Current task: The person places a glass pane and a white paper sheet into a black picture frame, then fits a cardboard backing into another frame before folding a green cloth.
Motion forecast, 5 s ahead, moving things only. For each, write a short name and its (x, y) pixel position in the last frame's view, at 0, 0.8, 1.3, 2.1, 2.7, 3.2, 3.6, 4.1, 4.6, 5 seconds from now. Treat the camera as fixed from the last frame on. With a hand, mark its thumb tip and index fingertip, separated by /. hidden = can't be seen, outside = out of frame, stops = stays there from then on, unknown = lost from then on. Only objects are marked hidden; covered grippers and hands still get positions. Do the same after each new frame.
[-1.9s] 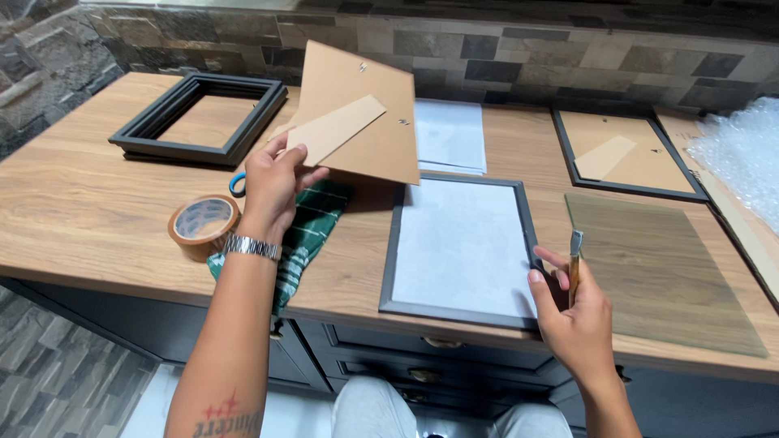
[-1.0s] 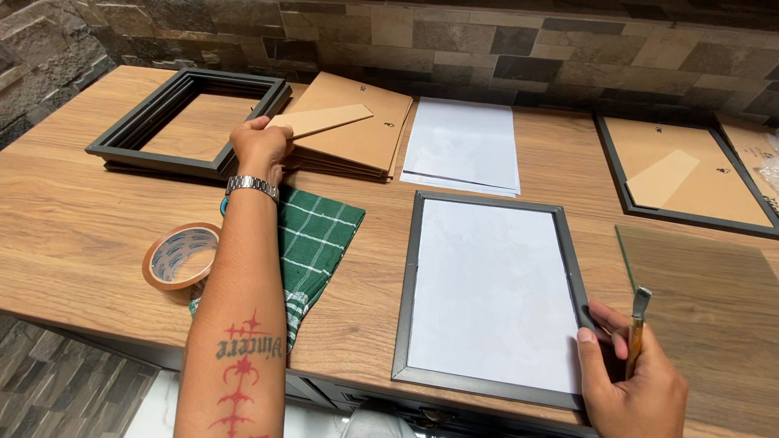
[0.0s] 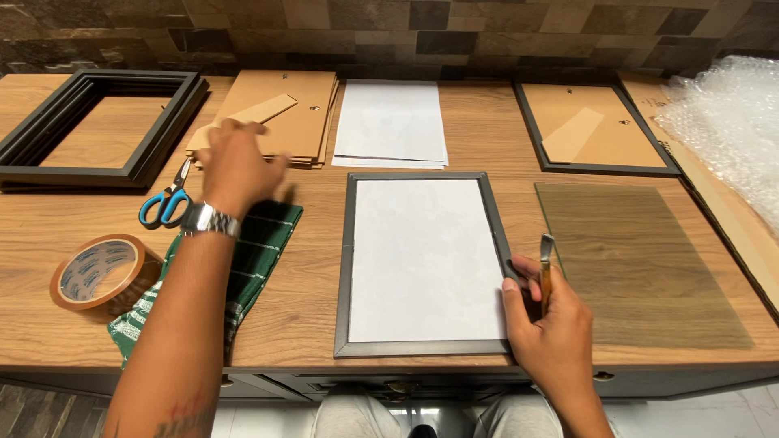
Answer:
white paper sheet: (422, 255) (422, 255) (422, 255) (427, 255) (436, 237) (418, 155) (396, 119) (388, 117) (388, 122) (395, 126)
wooden-handled scraper tool: (547, 273) (533, 253) (521, 251) hidden hidden (516, 255) stops
left hand: (281, 153)/(254, 131) (382, 284)/(359, 238) (385, 281)/(361, 236) (382, 281)/(366, 239) (374, 274)/(377, 210) (351, 188)/(323, 159) (333, 150)/(321, 112) (341, 125)/(344, 115) (354, 143)/(351, 147) (370, 153)/(353, 131)
right hand: (511, 284)/(514, 264) (549, 263)/(530, 294) (540, 256)/(535, 257) (477, 260)/(491, 231) (476, 253)/(489, 219) (481, 200)/(479, 196) (455, 136)/(455, 130) (431, 127)/(430, 115) (437, 141)/(440, 135) (473, 168)/(474, 151)

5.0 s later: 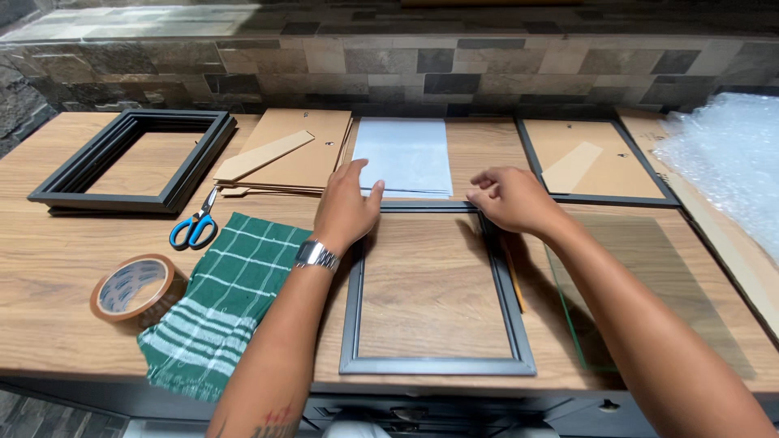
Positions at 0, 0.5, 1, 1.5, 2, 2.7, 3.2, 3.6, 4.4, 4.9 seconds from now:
clear glass pane: (431, 283) (428, 276) (428, 271) (427, 271) (428, 270) (428, 269) stops
left hand: (379, 181)/(364, 162) (361, 307)/(345, 288) (366, 311)/(354, 284) (355, 311)/(348, 281) (355, 312)/(347, 277) (357, 311)/(360, 277) (353, 308)/(359, 277) (346, 298)/(357, 270) (377, 311)/(380, 290) (371, 301)/(374, 273)
right hand: (474, 196)/(476, 180) (512, 351)/(518, 333) (523, 355)/(530, 341) (518, 359)/(525, 341) (458, 367)/(460, 334) (427, 370)/(429, 336) (423, 365)/(429, 333) (416, 352)/(416, 337) (421, 348)/(417, 336) (424, 345)/(418, 334)

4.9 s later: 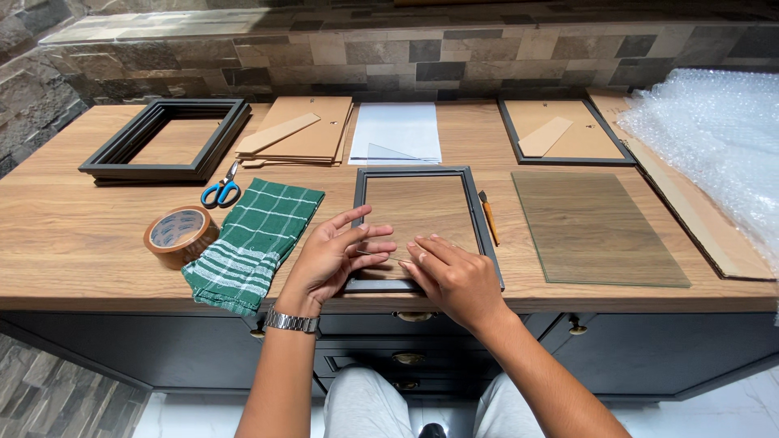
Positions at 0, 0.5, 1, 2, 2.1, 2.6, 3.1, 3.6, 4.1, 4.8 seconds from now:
black picture frame: (420, 226) (420, 226) (420, 226) (420, 226) (420, 226) (420, 226) (420, 226) (420, 226) (420, 229) (398, 201)
clear glass pane: (420, 213) (420, 212) (537, 214) (561, 232) (562, 233) (560, 234) (564, 231) (571, 231) (588, 227) (588, 227)
left hand: (369, 227)/(371, 212) (356, 231)/(358, 203) (483, 237)/(480, 215) (575, 254)/(530, 238) (575, 259)/(530, 239) (568, 263)/(528, 245) (567, 264)/(533, 251) (562, 258)/(528, 246) (371, 243)/(348, 222) (335, 245)/(326, 226)
right hand: (412, 259)/(407, 251) (465, 234)/(472, 216) (618, 238)/(618, 221) (669, 241)/(663, 232) (665, 242)/(660, 233) (666, 249)/(661, 237) (659, 247)/(658, 240) (657, 247)/(657, 241) (518, 259)/(525, 259) (477, 242)/(483, 229)

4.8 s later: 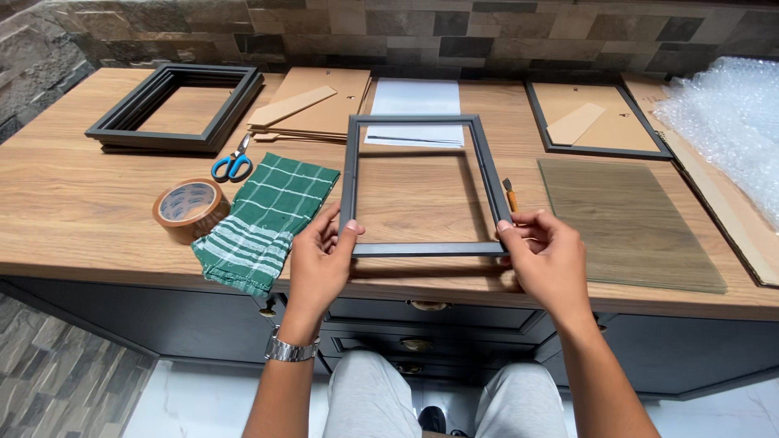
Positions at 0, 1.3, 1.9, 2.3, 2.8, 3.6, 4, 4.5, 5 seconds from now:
black picture frame: (420, 183) (161, 99) (179, 101) stops
left hand: (353, 226)/(343, 205) (65, 127)/(69, 118) (84, 117)/(92, 118) (48, 119)/(42, 116) (269, 150)/(271, 145) (410, 228)/(405, 211) (404, 223)/(400, 210) (416, 243)/(410, 218) (417, 244)/(411, 215)
right hand: (503, 230)/(510, 216) (204, 127)/(212, 116) (213, 128)/(218, 118) (231, 140)/(234, 125) (400, 189)/(397, 179) (452, 232)/(447, 225) (450, 237)/(445, 225) stops

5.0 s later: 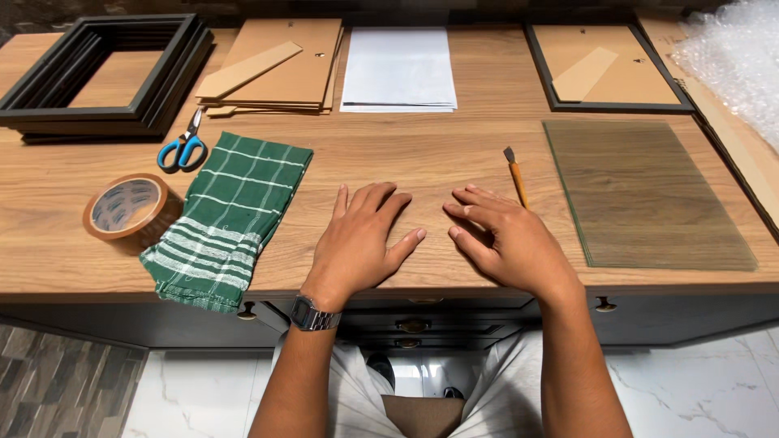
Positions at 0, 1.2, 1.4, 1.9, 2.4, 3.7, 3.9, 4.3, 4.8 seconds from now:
black picture frame: (604, 66) (604, 66) (587, 69) (564, 76) (566, 64) (417, 214) (420, 212) (422, 211) (419, 204)
cardboard backing with stand: (604, 66) (604, 66) (588, 69) (565, 74) (567, 63) (417, 212) (420, 211) (422, 209) (419, 203)
left hand: (420, 234)/(410, 198) (557, 105)/(548, 97) (572, 91)/(572, 82) (558, 88)/(527, 86) (536, 69)/(527, 71) (320, 284)/(323, 243) (326, 283)/(328, 243) (330, 273)/(331, 235) (352, 286)/(336, 249)
right hand: (455, 230)/(446, 212) (680, 117)/(689, 105) (669, 113)/(677, 100) (644, 105)/(643, 111) (670, 76)/(673, 76) (515, 296)/(512, 257) (516, 296)/(517, 253) (510, 303)/(512, 261) (507, 259)/(510, 231)

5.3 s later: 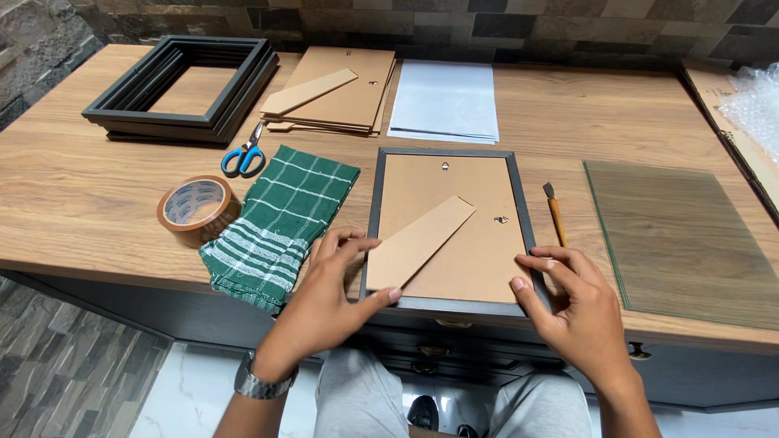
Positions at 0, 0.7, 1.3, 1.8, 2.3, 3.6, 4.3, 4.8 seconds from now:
black picture frame: (448, 227) (449, 227) (450, 228) (449, 228) (454, 235) (453, 245) stops
cardboard backing with stand: (447, 226) (448, 226) (450, 227) (448, 225) (455, 207) (480, 207) (481, 207) (424, 139)
left hand: (398, 292)/(381, 241) (405, 252)/(395, 208) (454, 258)/(419, 218) (452, 230)/(427, 215) (454, 214)/(427, 196) (402, 260)/(392, 215) (396, 262)/(390, 217) (335, 222)/(332, 188)
right hand: (518, 280)/(518, 259) (517, 279)/(517, 263) (520, 278)/(526, 252) (530, 273)/(528, 253) (547, 265)/(533, 247) (557, 274)/(564, 249) (559, 268)/(567, 241) (537, 227)/(539, 202)

